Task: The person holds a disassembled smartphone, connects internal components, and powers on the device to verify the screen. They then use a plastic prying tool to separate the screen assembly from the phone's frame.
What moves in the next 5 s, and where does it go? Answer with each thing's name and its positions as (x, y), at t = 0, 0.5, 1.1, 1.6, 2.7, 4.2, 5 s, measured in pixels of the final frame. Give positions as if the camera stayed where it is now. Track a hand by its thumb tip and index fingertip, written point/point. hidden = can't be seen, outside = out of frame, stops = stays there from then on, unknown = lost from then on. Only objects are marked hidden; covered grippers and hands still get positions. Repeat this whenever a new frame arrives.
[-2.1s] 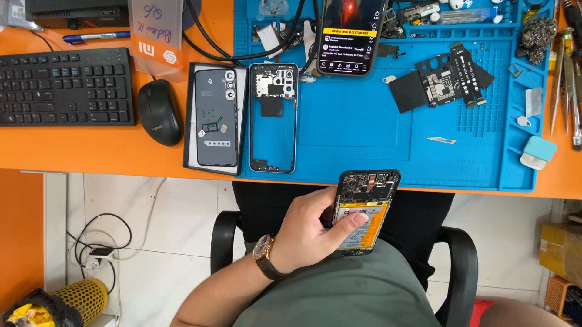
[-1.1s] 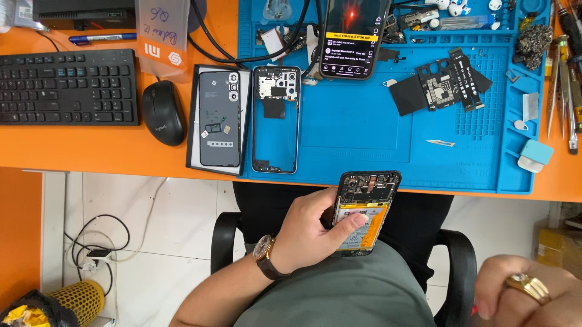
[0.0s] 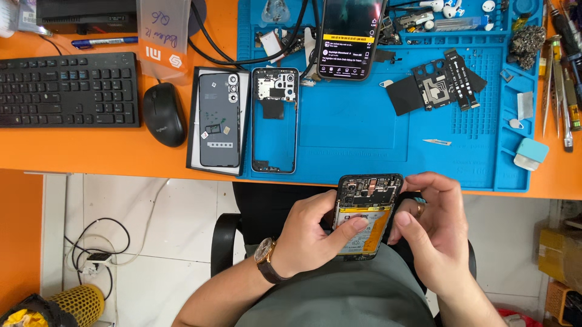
left hand: (362, 225)/(360, 208) (364, 226)/(365, 208) (365, 227)/(365, 211) (366, 227)/(365, 209) (363, 224)/(365, 204) (365, 224)/(356, 220) (364, 225)/(354, 221)
right hand: (402, 218)/(412, 189) (394, 214)/(403, 167) (389, 212)/(393, 179) (388, 210)/(393, 179) (388, 209)/(389, 176) (381, 212)/(392, 186) (379, 212)/(388, 187)

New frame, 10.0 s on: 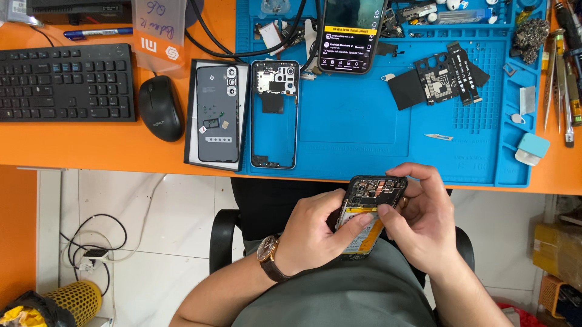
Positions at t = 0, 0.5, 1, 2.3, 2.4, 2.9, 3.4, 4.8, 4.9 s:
disassembled black smartphone: (367, 216) (367, 216) (365, 217) (363, 217) (362, 217) (362, 217) (364, 215) (356, 215) (355, 216)
right hand: (382, 209)/(392, 181) (381, 209)/(392, 182) (381, 209)/(390, 182) (379, 208)/(389, 180) (379, 209)/(389, 180) (379, 210)/(387, 179) (379, 207)/(388, 177) (373, 222)/(385, 179) (374, 222)/(385, 179)

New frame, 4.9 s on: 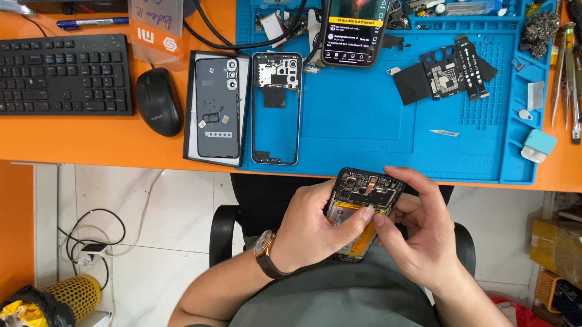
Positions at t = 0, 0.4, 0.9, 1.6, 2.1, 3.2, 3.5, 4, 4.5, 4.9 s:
disassembled black smartphone: (358, 213) (358, 214) (362, 206) (391, 160) (331, 175) (288, 225) (303, 201) (320, 178) (324, 179) (332, 184)
left hand: (369, 213)/(366, 205) (368, 216)/(364, 204) (372, 205)/(369, 192) (367, 184)/(371, 159) (334, 213)/(384, 148) (255, 196)/(356, 201) (275, 177)/(365, 183) (295, 154)/(381, 167) (300, 161)/(384, 175) (308, 168)/(371, 194)
right hand: (377, 220)/(389, 176) (378, 217)/(388, 174) (382, 202)/(392, 159) (401, 191)/(397, 191) (403, 221)/(386, 216) (309, 255)/(321, 276) (322, 226)/(329, 248) (339, 198)/(345, 219) (344, 200)/(349, 221) (352, 206)/(349, 221)

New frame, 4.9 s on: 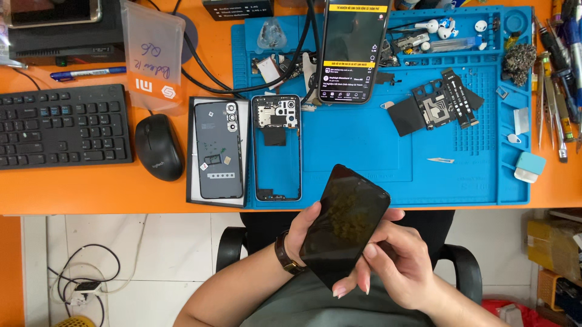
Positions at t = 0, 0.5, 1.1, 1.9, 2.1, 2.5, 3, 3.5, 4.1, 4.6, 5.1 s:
left hand: (319, 209)/(384, 231) (322, 209)/(371, 232) (323, 209)/(372, 234) (324, 209)/(372, 238) (323, 210)/(371, 234) (323, 210)/(382, 226) (323, 210)/(403, 223) (322, 208)/(401, 221) (321, 207)/(396, 223) (322, 208)/(402, 221) (323, 207)/(374, 253)

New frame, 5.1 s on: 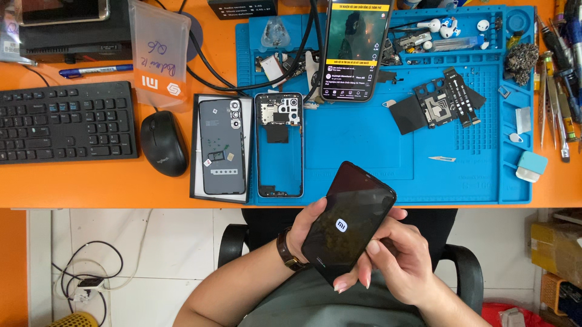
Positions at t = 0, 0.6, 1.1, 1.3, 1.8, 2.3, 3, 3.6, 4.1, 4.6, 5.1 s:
disassembled black smartphone: (348, 223) (352, 207) (357, 199) (363, 197) (366, 190) stops
left hand: (324, 203)/(374, 249) (327, 195)/(380, 211) (321, 184)/(385, 205) (324, 178)/(391, 203) (332, 180)/(390, 201) (333, 182)/(388, 205) (335, 180)/(385, 204) (329, 188)/(395, 195) stops
right hand: (374, 246)/(370, 258) (383, 220)/(380, 236) (372, 203)/(376, 223) (381, 202)/(381, 220) (386, 192)/(388, 208) (381, 193)/(382, 211) (382, 196)/(381, 211) (459, 174)/(462, 160) (454, 173)/(458, 169) (443, 167)/(454, 167) (445, 169)/(452, 165)

